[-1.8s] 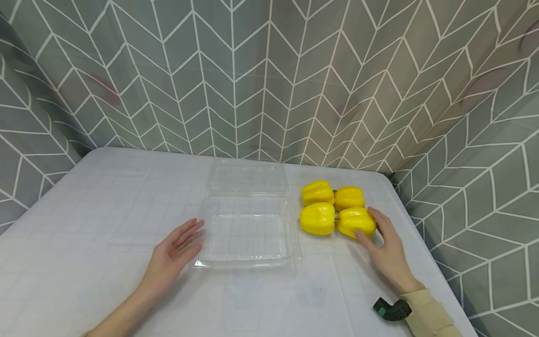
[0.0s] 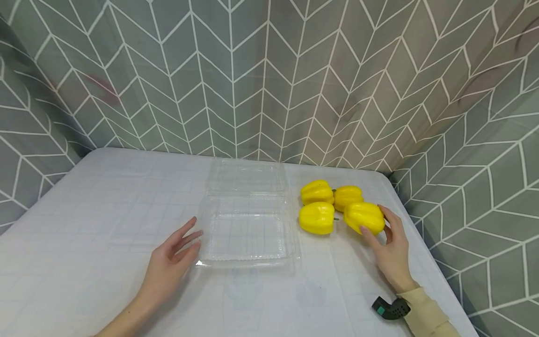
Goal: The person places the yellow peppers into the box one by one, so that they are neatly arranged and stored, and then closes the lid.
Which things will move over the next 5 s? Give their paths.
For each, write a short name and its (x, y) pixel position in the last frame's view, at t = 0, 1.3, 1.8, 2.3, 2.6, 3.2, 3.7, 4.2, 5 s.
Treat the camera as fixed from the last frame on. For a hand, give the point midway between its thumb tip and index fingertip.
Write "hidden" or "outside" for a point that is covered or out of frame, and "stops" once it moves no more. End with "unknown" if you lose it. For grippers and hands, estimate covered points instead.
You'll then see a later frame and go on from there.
yellow bell pepper: (364, 218) (357, 218) (348, 215) (335, 214) (323, 212) (306, 211) (295, 209) (282, 210) (270, 211)
right hand: (370, 220) (366, 219) (356, 217) (342, 216) (329, 214) (312, 212) (299, 210) (285, 210) (274, 210)

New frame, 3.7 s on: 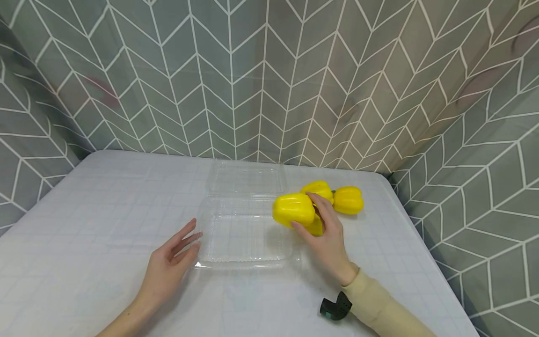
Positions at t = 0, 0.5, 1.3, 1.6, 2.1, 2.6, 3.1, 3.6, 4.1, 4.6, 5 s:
yellow bell pepper: (294, 210) (281, 211) (269, 211) (268, 213) (267, 217) stops
right hand: (298, 210) (285, 210) (273, 210) (271, 212) (268, 216) (267, 219) (267, 220) (269, 218) (270, 216) stops

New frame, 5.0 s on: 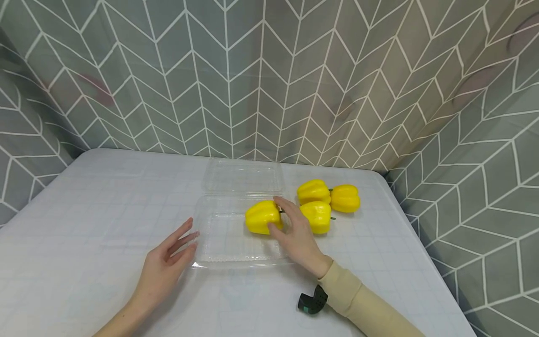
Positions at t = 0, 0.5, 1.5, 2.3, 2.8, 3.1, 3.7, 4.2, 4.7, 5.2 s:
right hand: (269, 211) (271, 209) (294, 195) (314, 185) (325, 182) (329, 181) (336, 182) (339, 183) unknown

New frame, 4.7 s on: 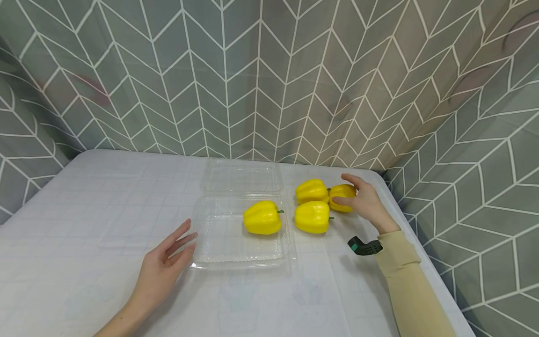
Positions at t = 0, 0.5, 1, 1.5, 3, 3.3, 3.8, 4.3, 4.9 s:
yellow bell pepper: (343, 198) (343, 198) (343, 198) (343, 198) (344, 198) (345, 198) (347, 198) (350, 194) (349, 189)

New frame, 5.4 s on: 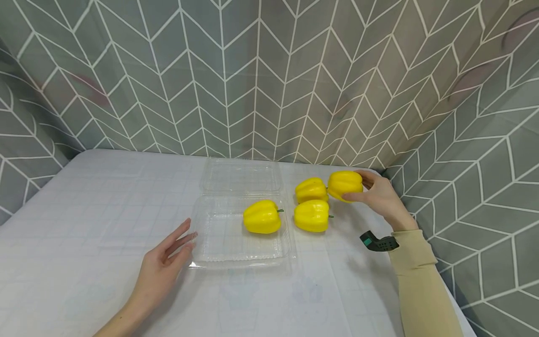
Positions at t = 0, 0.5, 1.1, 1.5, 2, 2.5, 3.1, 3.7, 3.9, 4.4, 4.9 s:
yellow bell pepper: (345, 185) (338, 184) (325, 184) (309, 185) (290, 188) (265, 195) (245, 203) (228, 214) (225, 217) (222, 225) (223, 228)
right hand: (346, 183) (339, 183) (326, 183) (311, 183) (289, 187) (265, 194) (245, 203) (227, 215) (224, 219) (221, 227) (222, 229)

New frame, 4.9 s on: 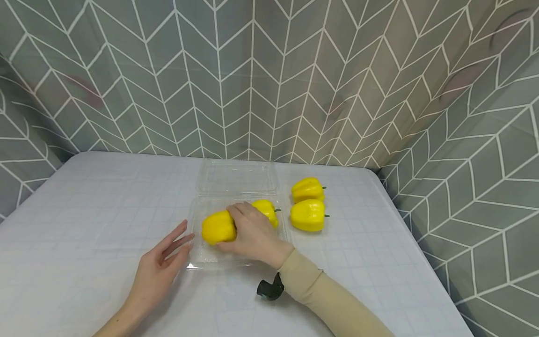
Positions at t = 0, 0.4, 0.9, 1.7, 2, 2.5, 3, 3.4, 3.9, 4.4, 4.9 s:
right hand: (219, 229) (224, 226) (224, 219) (230, 217) (235, 215) (247, 210) (252, 206) (257, 204) (267, 197) (276, 191) (282, 186)

